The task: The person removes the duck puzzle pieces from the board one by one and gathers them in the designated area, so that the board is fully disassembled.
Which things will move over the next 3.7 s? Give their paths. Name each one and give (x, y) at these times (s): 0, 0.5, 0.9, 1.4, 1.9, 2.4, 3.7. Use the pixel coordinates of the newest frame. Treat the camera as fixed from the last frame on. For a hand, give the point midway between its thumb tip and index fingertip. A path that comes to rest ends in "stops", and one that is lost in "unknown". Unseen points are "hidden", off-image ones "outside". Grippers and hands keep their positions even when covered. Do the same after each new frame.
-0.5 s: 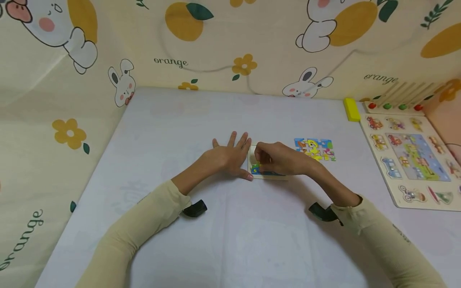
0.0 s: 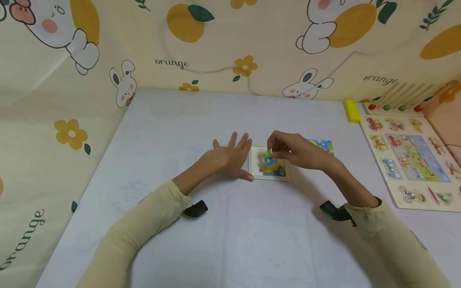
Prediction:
blue and green puzzle piece: (269, 159) (304, 164) (304, 165) stops
yellow and blue puzzle piece: (269, 170) (269, 170) (269, 170) (269, 170) (269, 170) (268, 169) (313, 159)
right hand: (275, 154) (311, 159) (311, 167) (309, 168) (296, 164) (276, 173) (322, 160)

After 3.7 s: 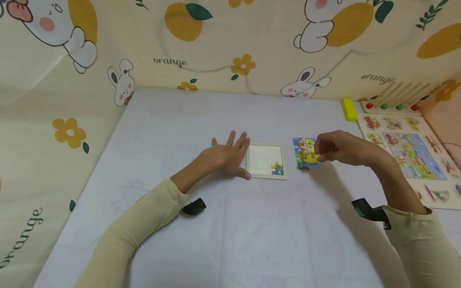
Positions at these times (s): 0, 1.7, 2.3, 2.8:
yellow and blue puzzle piece: (311, 158) hidden hidden (315, 167)
blue, yellow and green corner puzzle piece: (277, 169) (277, 169) (276, 169) (298, 157)
right hand: (319, 158) (286, 166) (281, 168) (299, 158)

